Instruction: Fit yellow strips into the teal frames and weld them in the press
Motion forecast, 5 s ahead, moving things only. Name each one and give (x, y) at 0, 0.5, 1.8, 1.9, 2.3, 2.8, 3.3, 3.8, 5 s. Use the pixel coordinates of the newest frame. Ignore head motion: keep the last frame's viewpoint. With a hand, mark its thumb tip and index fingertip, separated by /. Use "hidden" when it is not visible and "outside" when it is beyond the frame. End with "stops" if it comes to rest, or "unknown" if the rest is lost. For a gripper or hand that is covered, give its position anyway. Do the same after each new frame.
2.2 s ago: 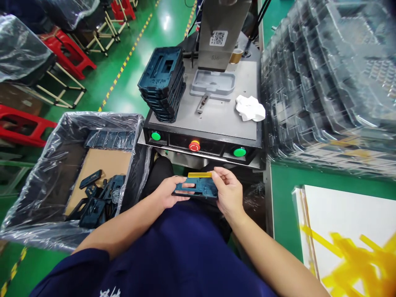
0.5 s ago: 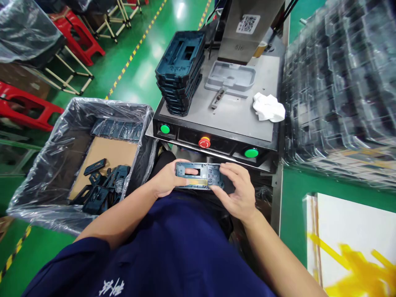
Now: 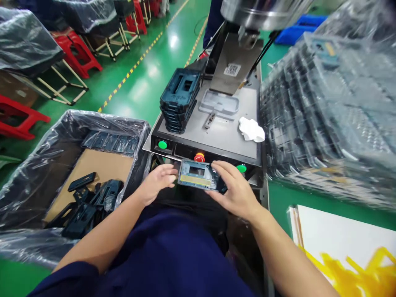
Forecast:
teal plastic frame: (199, 176) (226, 106) (221, 100) (221, 99) (223, 100) (223, 100) (223, 100) (223, 100) (218, 98)
yellow strip: (196, 181) (220, 109) (212, 102) (214, 101) (217, 101) (217, 101) hidden hidden (212, 101)
left hand: (175, 177)/(173, 168) (143, 170)/(137, 165) (144, 170)/(139, 166) (144, 169)/(139, 165) (158, 164)/(158, 158) (175, 155)/(173, 149) (157, 154)/(158, 152) (144, 164)/(139, 160) (144, 164)/(140, 162)
right hand: (208, 188)/(210, 164) (225, 115)/(236, 101) (214, 107)/(216, 104) (217, 108)/(218, 104) (233, 162)/(231, 169) (237, 166)/(232, 169) (235, 167)/(232, 169) (233, 167)/(232, 168) (220, 105)/(223, 105)

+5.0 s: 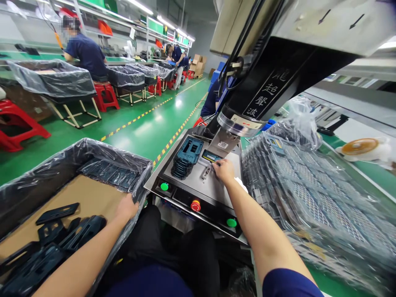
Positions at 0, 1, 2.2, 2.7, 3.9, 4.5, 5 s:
teal plastic frame: (212, 158) (201, 232) (181, 245) (184, 246) (282, 178) (291, 161) (282, 154)
yellow strip: (209, 159) (202, 225) (182, 235) (184, 237) (289, 171) (298, 159) hidden
left hand: (138, 202)/(134, 199) (157, 204)/(153, 199) (188, 245)/(174, 211) (179, 222)/(177, 221) (150, 204)/(144, 198) (140, 205)/(132, 193) (138, 206)/(133, 193)
right hand: (214, 163)/(215, 163) (209, 223)/(209, 234) (190, 237)/(182, 236) (195, 235)/(187, 236) (287, 202)/(302, 188) (288, 165)/(306, 172) (281, 162)/(285, 166)

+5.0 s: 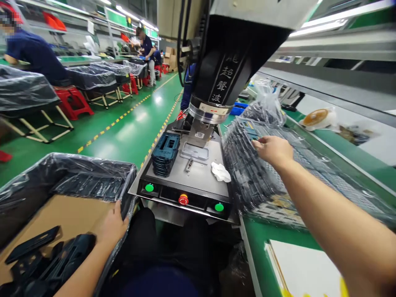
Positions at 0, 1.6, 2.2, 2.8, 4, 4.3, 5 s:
teal plastic frame: (252, 134) (259, 144) stops
teal plastic frame: (166, 146) (177, 248) (188, 240) (182, 239) (176, 238) (174, 236) (177, 221)
yellow strip: hidden hidden (340, 282) (311, 260) (167, 248) (169, 246) (174, 228)
left hand: (126, 213)/(118, 201) (169, 227)/(169, 228) (172, 234)/(170, 227) (168, 234)/(166, 228) (171, 229)/(171, 235) (169, 241)/(169, 230) (163, 224)/(164, 217)
right hand: (251, 142)/(255, 144) (211, 263)/(198, 247) (343, 288)/(343, 287) (314, 256)/(313, 249) (186, 258)/(178, 263) (182, 254)/(176, 257) (186, 234)/(183, 212)

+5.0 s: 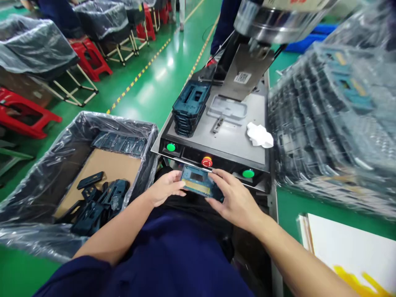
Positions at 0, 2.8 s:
teal plastic frame: (201, 182) (231, 105)
yellow strip: (197, 187) (225, 107)
left hand: (187, 183)/(187, 176) (150, 171)/(144, 165)

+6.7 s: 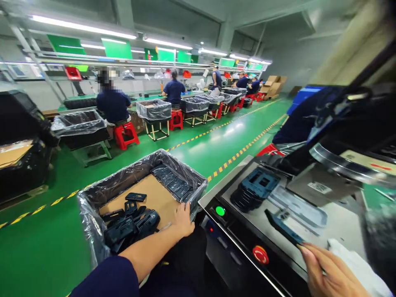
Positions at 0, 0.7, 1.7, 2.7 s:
yellow strip: hidden (251, 295) (242, 290) outside
left hand: (193, 225)/(189, 204) (249, 285)/(237, 280) (244, 288)/(234, 258) (207, 226)/(199, 216)

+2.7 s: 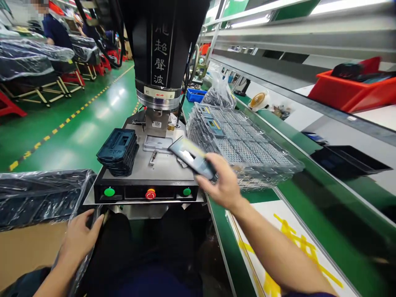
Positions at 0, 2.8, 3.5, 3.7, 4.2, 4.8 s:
teal plastic frame: (193, 158) (225, 145) stops
yellow strip: (194, 150) (230, 145) (230, 145) (230, 145) hidden hidden
teal plastic frame: (116, 145) (103, 169) (139, 240) (145, 237) (149, 231) (151, 233)
yellow strip: hidden (259, 208) (154, 214) (153, 217) (142, 225) (144, 223)
left hand: (103, 214)/(95, 211) (99, 168)/(107, 162) (136, 233)/(139, 224) (137, 222)/(143, 222) (141, 220)/(147, 220) (145, 221)/(146, 224)
right hand: (198, 176)/(202, 155) (261, 212)/(256, 208) (163, 208)/(165, 206) (164, 211)/(164, 210) (150, 241)/(143, 239) (146, 244)/(142, 244)

